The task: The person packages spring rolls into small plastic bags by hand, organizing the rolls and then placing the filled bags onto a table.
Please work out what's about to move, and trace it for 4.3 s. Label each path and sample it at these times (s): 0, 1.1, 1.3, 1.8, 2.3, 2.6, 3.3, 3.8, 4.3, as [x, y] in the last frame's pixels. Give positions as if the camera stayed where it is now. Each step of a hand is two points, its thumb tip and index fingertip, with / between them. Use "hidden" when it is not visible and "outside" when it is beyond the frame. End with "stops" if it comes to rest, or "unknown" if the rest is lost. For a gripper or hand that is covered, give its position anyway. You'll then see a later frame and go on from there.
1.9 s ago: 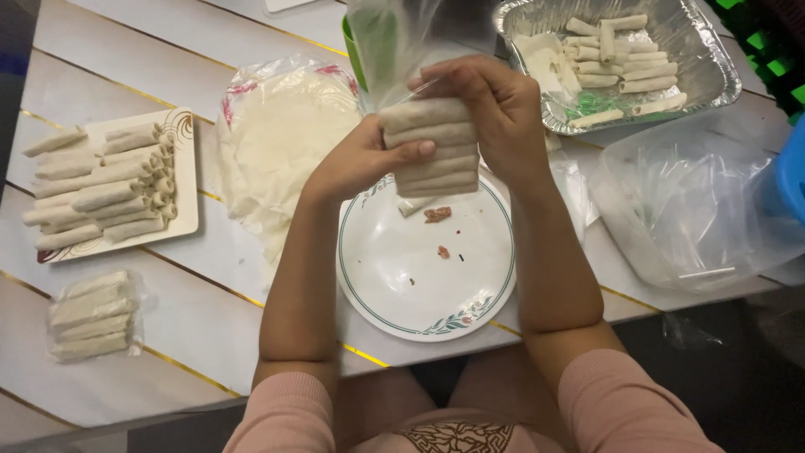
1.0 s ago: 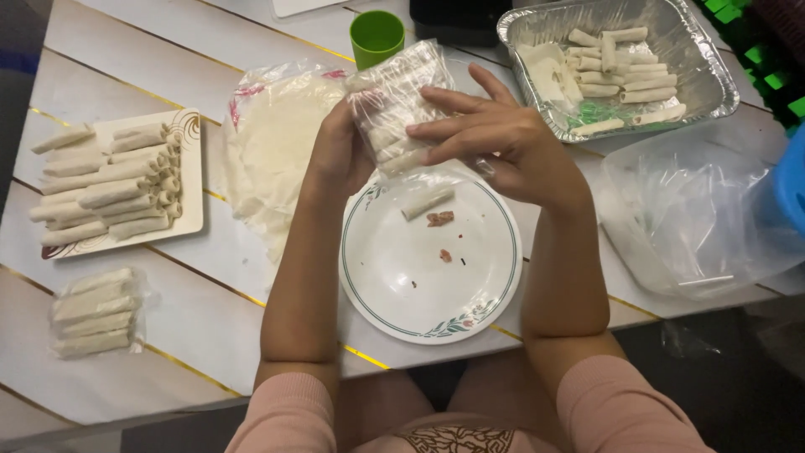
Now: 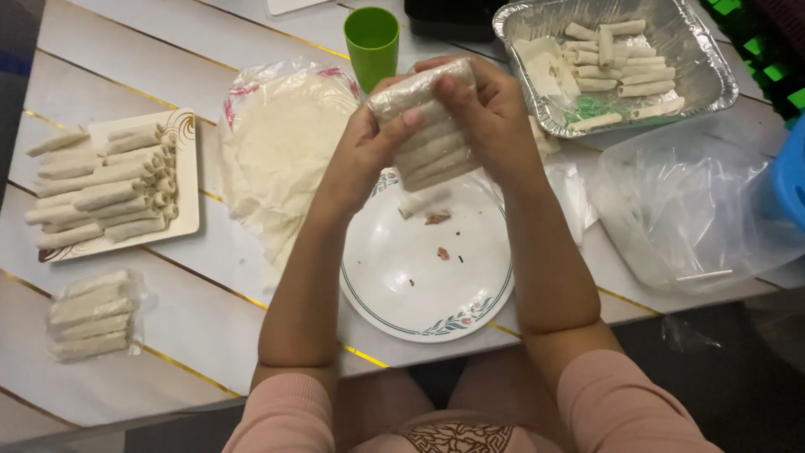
clear plastic bag of spring rolls: [425, 126] [403, 103] [407, 107] [433, 131] [431, 133] [430, 106] [407, 115] [406, 114] [415, 105]
left hand: [419, 113]/[428, 83] [384, 103]/[407, 93] [399, 106]/[415, 91] [424, 138]/[435, 127] [421, 131]/[432, 111] [420, 117]/[433, 83] [340, 69]/[352, 41] [328, 92]/[346, 23] [398, 97]/[406, 80]
right hand: [441, 77]/[421, 75] [427, 126]/[398, 130] [470, 109]/[467, 93] [467, 74]/[463, 66] [507, 55]/[487, 30] [488, 55]/[476, 65] [414, 113]/[418, 89] [416, 99]/[413, 77] [413, 112]/[429, 49]

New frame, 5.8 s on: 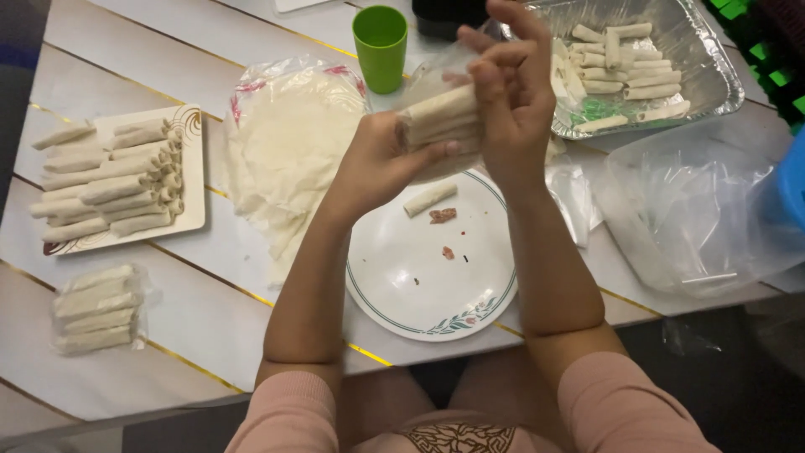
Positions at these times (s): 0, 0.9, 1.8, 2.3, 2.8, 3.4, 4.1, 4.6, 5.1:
clear plastic bag of spring rolls: [443, 121] [470, 94] [442, 90] [448, 82] [444, 84] [440, 85] [420, 89] [417, 134] [208, 265]
left hand: [455, 146]/[447, 140] [441, 119]/[439, 85] [430, 128]/[415, 77] [434, 131]/[413, 62] [434, 122]/[414, 74] [425, 113]/[411, 76] [399, 101]/[394, 102] [401, 128]/[389, 88] [190, 226]/[189, 228]
right hand: [484, 63]/[473, 62] [546, 38]/[560, 29] [492, 53]/[475, 50] [457, 88]/[467, 59] [453, 97]/[466, 64] [451, 96]/[462, 60] [447, 93]/[468, 50] [449, 110]/[452, 92] [491, 112]/[483, 110]

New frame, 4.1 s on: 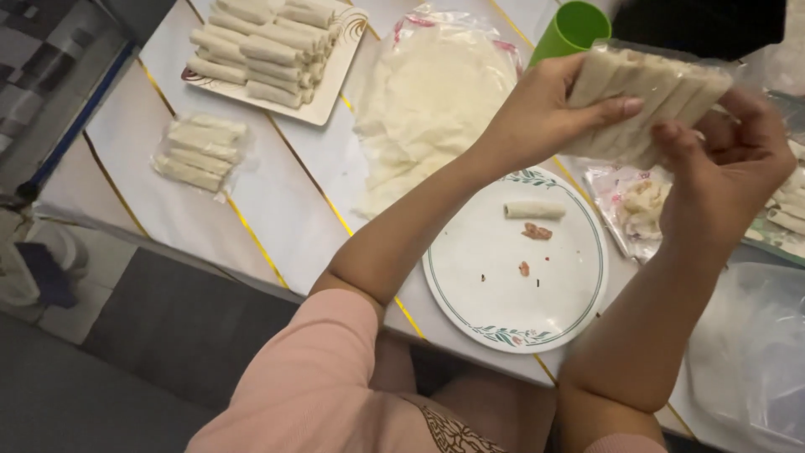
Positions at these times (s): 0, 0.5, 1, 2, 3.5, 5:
clear plastic bag of spring rolls: [644, 106] [605, 146] [329, 162] [284, 178] stops
clear plastic bag of spring rolls: [201, 152] [201, 152] [201, 152] [201, 152] hidden [503, 156]
left hand: [637, 107]/[614, 105] [620, 134]/[624, 89] [337, 121]/[332, 122] [224, 157]/[188, 114] unknown
right hand: [658, 122]/[710, 92] [639, 140]/[654, 123] [692, 162]/[683, 157] [637, 193]/[660, 146] [619, 201]/[616, 140] [542, 128]/[554, 114]

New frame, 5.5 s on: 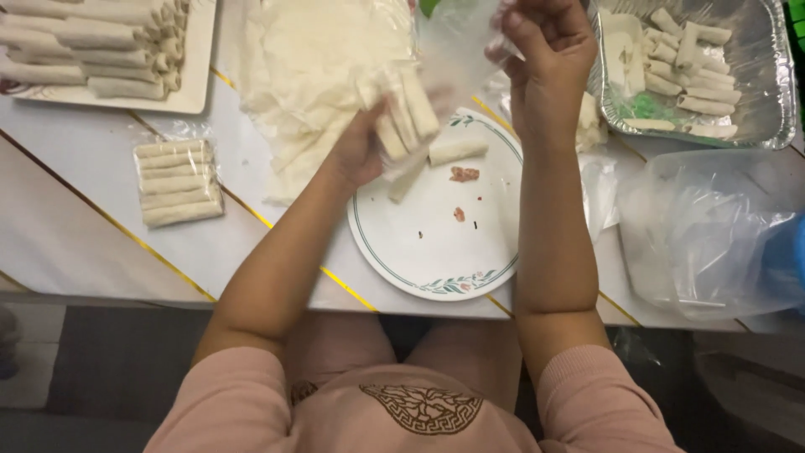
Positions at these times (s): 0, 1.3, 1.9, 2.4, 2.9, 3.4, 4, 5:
clear plastic bag of spring rolls: [405, 107] [378, 93] [346, 87] [398, 136] [390, 162] [384, 183] [399, 224] [404, 251]
single spring roll: [405, 181] [405, 181] [403, 187] [548, 116] [575, 138] [591, 164] [472, 313] [424, 284]
left hand: [379, 90]/[422, 78] [378, 89]/[397, 73] [340, 68]/[352, 63] [393, 154]/[416, 108] [409, 175]/[386, 138] [464, 238]/[466, 242] [447, 282]/[444, 277] [417, 302]/[408, 294]
right hand: [506, 19]/[527, 8] [506, 35]/[519, 37] [423, 182]/[403, 181] [540, 110]/[555, 100] [544, 116]/[553, 122] [584, 164]/[612, 143] [470, 303]/[484, 293] [432, 285]/[434, 277]

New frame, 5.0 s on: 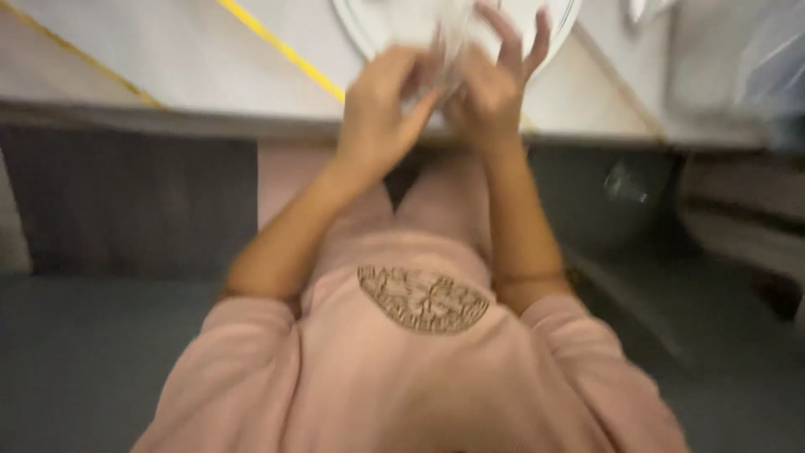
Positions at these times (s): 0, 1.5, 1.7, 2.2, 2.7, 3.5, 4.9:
clear plastic bag of spring rolls: [421, 25] [422, 4] [425, 6] [429, 15] [446, 21] [445, 16] [434, 8]
single spring roll: [453, 63] [490, 99] [485, 81] [439, 56] [448, 56] [451, 54] hidden
left hand: [441, 92]/[432, 79] [472, 107]/[476, 102] [481, 116]/[492, 109] [491, 126]/[501, 122] [412, 33]/[434, 22] [424, 26]/[416, 1] [502, 132]/[496, 135]
right hand: [457, 75]/[455, 72] [478, 88]/[480, 85] [476, 62]/[484, 66] [464, 69]/[464, 60] [503, 84]/[508, 58] [482, 69]/[468, 35] [459, 16]/outside

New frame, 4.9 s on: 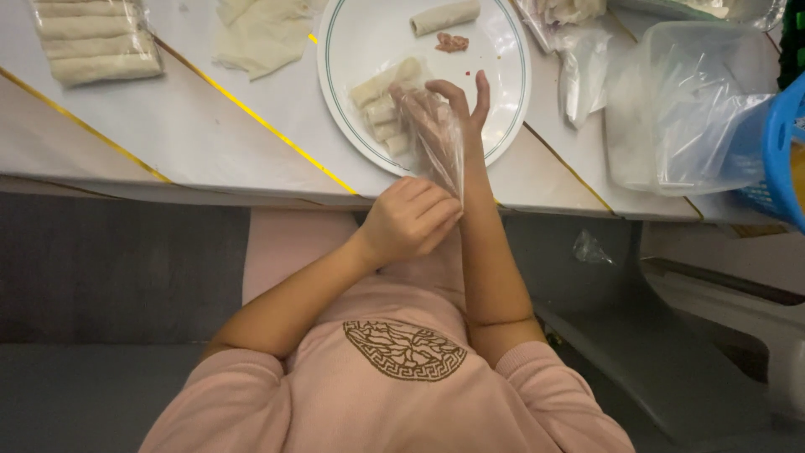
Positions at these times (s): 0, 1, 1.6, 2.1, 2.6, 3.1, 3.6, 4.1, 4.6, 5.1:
clear plastic bag of spring rolls: [396, 108] [397, 117] [395, 118] [396, 111] [400, 113] [401, 115] [401, 115] [410, 115] [409, 119] [404, 119]
single spring roll: [445, 18] [445, 18] [445, 18] [445, 18] [445, 18] [437, 16] [524, 43] [463, 164] [449, 170] [434, 162]
left hand: [456, 206]/[453, 209] [464, 219]/[459, 217] [466, 224]/[458, 225] [404, 165]/[411, 153] [351, 128]/[397, 124] [366, 150]/[378, 129] [470, 192]/[431, 174] [437, 167]/[444, 145] [450, 195]/[453, 186] [472, 226]/[475, 225]
right hand: [422, 110]/[395, 87] [435, 149]/[437, 146] [423, 150]/[425, 147] [417, 176]/[428, 146] [435, 167]/[427, 148] [442, 38]/outside [527, 47]/[559, 35] [460, 173]/[477, 162] [443, 167]/[447, 173] [430, 176]/[431, 164]

